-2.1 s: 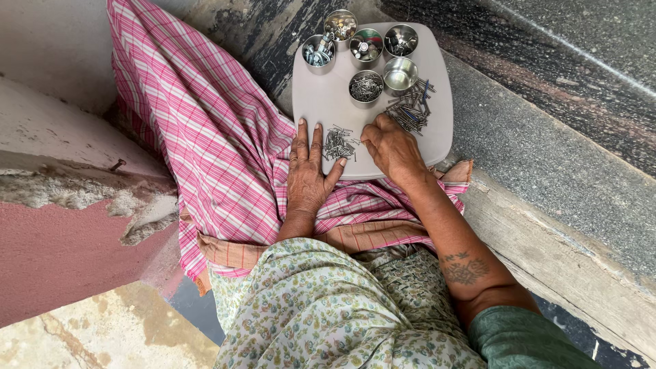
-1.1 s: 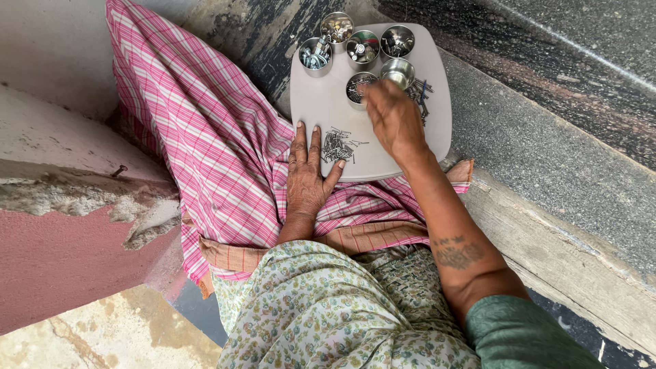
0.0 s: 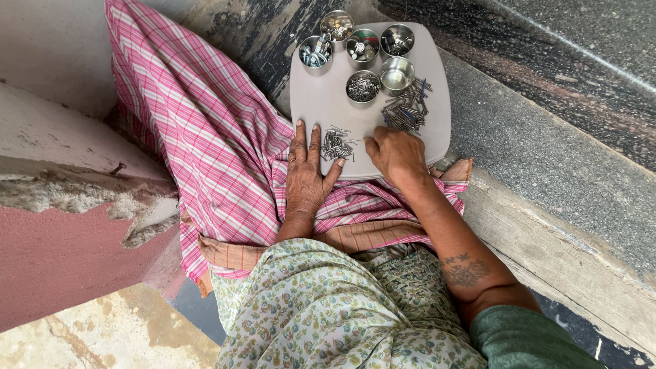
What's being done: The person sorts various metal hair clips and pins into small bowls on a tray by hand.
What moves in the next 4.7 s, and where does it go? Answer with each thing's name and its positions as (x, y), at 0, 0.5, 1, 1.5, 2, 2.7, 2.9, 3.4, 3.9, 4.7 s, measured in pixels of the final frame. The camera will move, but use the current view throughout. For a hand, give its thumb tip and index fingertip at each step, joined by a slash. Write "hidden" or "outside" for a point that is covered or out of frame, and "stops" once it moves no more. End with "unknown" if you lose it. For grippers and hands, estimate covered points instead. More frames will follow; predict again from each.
pile of small metal pins: (337, 145) (337, 145) (337, 145) (337, 145) (337, 145) (337, 145) (337, 145) (337, 145) (337, 145) (340, 159)
left hand: (344, 161)/(315, 125) (344, 160)/(316, 126) (343, 160)/(315, 126) (344, 161)/(316, 126) (344, 162)/(316, 126) (345, 161)/(317, 127) (345, 161)/(317, 127) (345, 162)/(317, 127) (350, 167)/(311, 127) (353, 173)/(316, 133)
right hand: (368, 140)/(379, 144) (372, 142)/(373, 138) (377, 136)/(374, 126) (368, 95)/(366, 86) (364, 142)/(367, 138) (362, 113)/(356, 94) (365, 93)/(363, 74) (361, 145)/(364, 141) (366, 98)/(365, 79) (341, 155)/(335, 148)

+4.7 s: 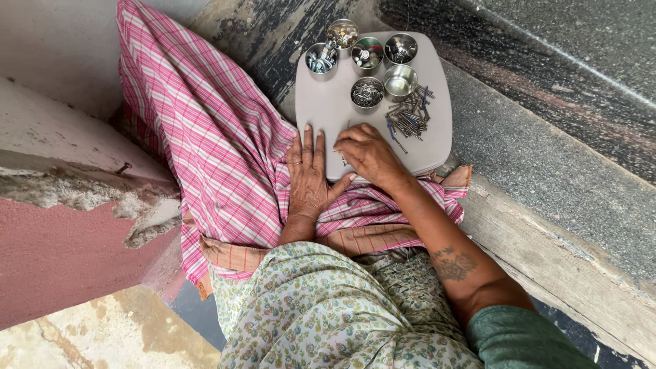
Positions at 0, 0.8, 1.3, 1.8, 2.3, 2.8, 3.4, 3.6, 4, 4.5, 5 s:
pile of small metal pins: (343, 159) (345, 142) stops
left hand: (355, 174)/(320, 133) (350, 168)/(322, 133) (354, 167)/(320, 132) (356, 165)/(320, 131) (310, 127)/(297, 109) (312, 110)/(306, 92) (313, 102)/(306, 83) (312, 102)/(307, 84) (309, 99)/(311, 83) stops
right hand: (344, 156)/(338, 149) (360, 168)/(342, 161) (368, 146)/(346, 118) (363, 141)/(351, 109) (363, 135)/(351, 114) (346, 130)/(345, 124) (352, 129)/(350, 123) (350, 130)/(349, 125) (352, 132)/(352, 129) (375, 85)/(373, 79) (367, 133)/(366, 126)

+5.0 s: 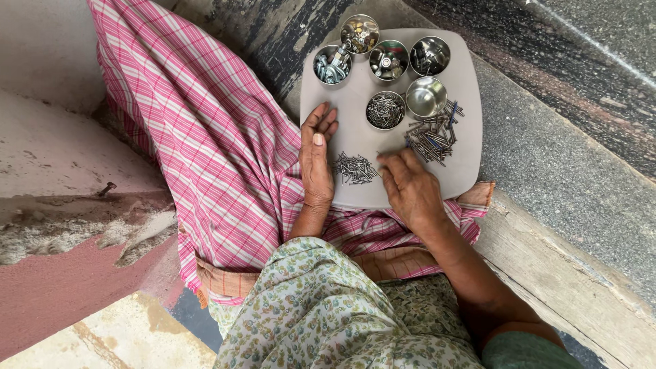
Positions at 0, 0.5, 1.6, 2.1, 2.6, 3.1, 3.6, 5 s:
right hand: (381, 171)/(381, 162) (384, 159)/(388, 158) (394, 170)/(395, 168) (371, 154)/(372, 147) (376, 165)/(379, 162) (378, 171)/(382, 167) (395, 161)/(394, 149) (397, 126)/(402, 112)

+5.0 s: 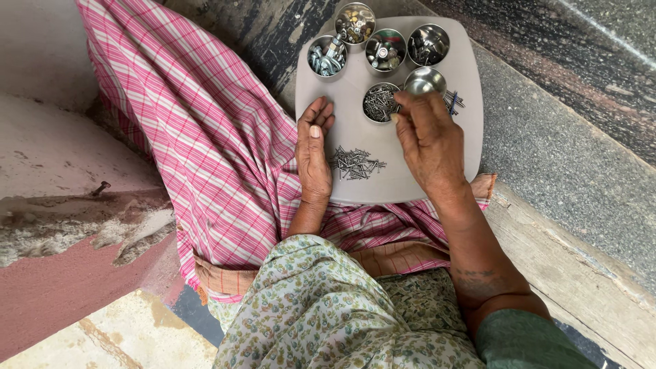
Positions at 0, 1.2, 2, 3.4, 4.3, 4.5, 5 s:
left hand: (312, 125)/(318, 100) (312, 125)/(317, 100) (310, 123)/(317, 98) (314, 124)/(319, 100) (302, 139)/(314, 115) (302, 148)/(314, 122) (357, 171)/(339, 136)
right hand: (396, 117)/(400, 102) (394, 118)/(398, 99) (386, 168)/(390, 163) (403, 142)/(399, 139) (391, 109)/(393, 108) (368, 132)/(363, 126) (384, 148)/(382, 143)

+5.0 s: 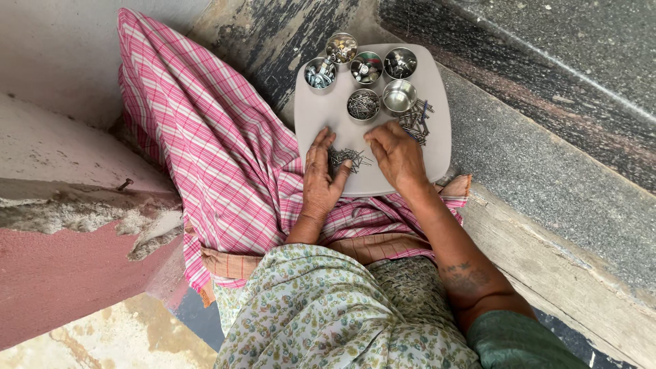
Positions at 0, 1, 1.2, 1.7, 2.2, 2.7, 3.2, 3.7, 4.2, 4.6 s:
grey rounded square tray: (373, 120) (373, 120) (373, 120) (374, 123) (375, 130) (380, 133) (383, 127) (378, 111) stops
left hand: (349, 163)/(333, 134) (365, 184)/(314, 145) (359, 185)/(309, 142) (354, 189)/(309, 142) (347, 196)/(296, 148) (339, 187)/(307, 153) (341, 173)/(305, 134) (337, 166)/(333, 138) (337, 165)/(336, 151) (332, 156)/(327, 154)
right hand: (370, 141)/(368, 136) (367, 150)/(370, 149) (368, 152)/(370, 149) (434, 125)/(449, 106) (428, 139)/(455, 107) (435, 149)/(461, 117) (467, 80)/(458, 80) (407, 17)/(396, 40) (394, 39)/(383, 43) (403, 29)/(390, 35)

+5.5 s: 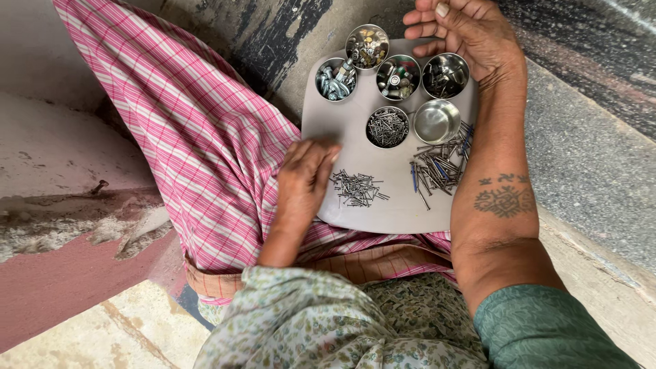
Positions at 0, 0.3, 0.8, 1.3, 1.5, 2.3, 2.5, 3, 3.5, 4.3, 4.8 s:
left hand: (337, 153)/(333, 151) (326, 181)/(327, 171) (340, 171)/(335, 168) (339, 161)/(336, 156) (332, 177)/(329, 170) (333, 183)/(329, 172) (337, 183)/(330, 174) (335, 178)/(332, 174) (346, 152)/(354, 143) (359, 142)/(353, 126) (349, 181)/(346, 174)
right hand: (436, 3)/(421, 5) (435, 5)/(421, 7) (427, 9)/(417, 7) (427, 15)/(416, 12) (424, 17)/(413, 13) (424, 18)/(413, 15) (424, 19)/(413, 15) (422, 20)/(413, 17) (423, 21)/(413, 16) stops

